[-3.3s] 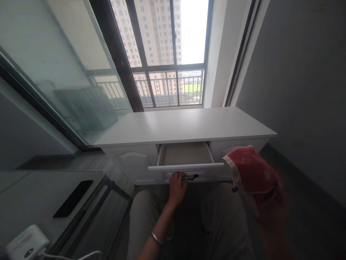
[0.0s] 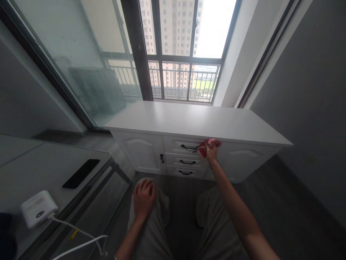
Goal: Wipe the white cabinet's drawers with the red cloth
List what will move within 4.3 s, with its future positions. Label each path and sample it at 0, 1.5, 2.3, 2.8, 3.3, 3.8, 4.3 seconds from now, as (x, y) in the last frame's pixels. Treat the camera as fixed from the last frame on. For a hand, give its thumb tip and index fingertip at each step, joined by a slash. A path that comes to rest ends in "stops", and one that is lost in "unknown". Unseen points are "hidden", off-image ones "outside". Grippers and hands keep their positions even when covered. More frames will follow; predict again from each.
red cloth: (207, 147) (182, 154) (210, 147) (223, 164) (222, 171) (221, 178) (222, 178)
left hand: (153, 187)/(156, 187) (153, 187)/(156, 186) (153, 187)/(156, 186) (155, 186)/(157, 187) (167, 173)/(167, 170) (193, 171)/(190, 164) (193, 173)/(190, 164)
right hand: (206, 143)/(208, 142) (183, 155)/(181, 154) (209, 145)/(208, 144) (231, 166)/(228, 163) unknown

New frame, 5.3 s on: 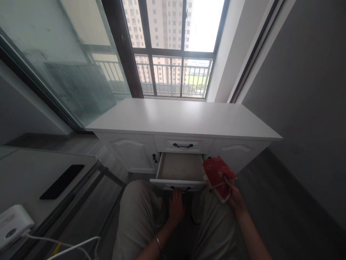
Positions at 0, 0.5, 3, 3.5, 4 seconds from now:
red cloth: (218, 176) (207, 171) (174, 157) (175, 169) (176, 183)
left hand: (180, 205)/(180, 190) (181, 212)/(181, 195) (136, 189)/(130, 184) stops
right hand: (224, 179)/(223, 174) (208, 171)/(209, 168) (173, 160)/(173, 160) unknown

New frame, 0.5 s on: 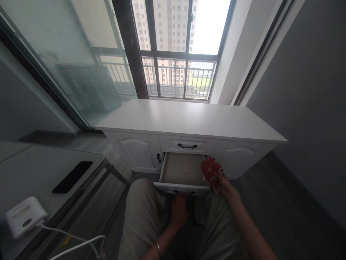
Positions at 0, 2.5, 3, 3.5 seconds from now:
red cloth: (211, 172) (178, 157) (179, 170) (179, 183)
left hand: (185, 212)/(184, 195) (142, 187)/(136, 182) stops
right hand: (212, 172)/(213, 169) (177, 160)/(177, 160) unknown

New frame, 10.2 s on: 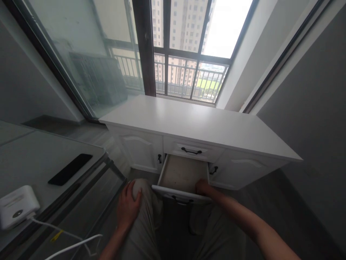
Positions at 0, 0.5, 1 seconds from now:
red cloth: hidden (206, 182) (233, 193)
left hand: (139, 188)/(134, 181) (139, 189)/(134, 181) (181, 212)/(183, 201)
right hand: (198, 193)/(196, 192) (211, 181)/(209, 176) (240, 193)/(238, 187)

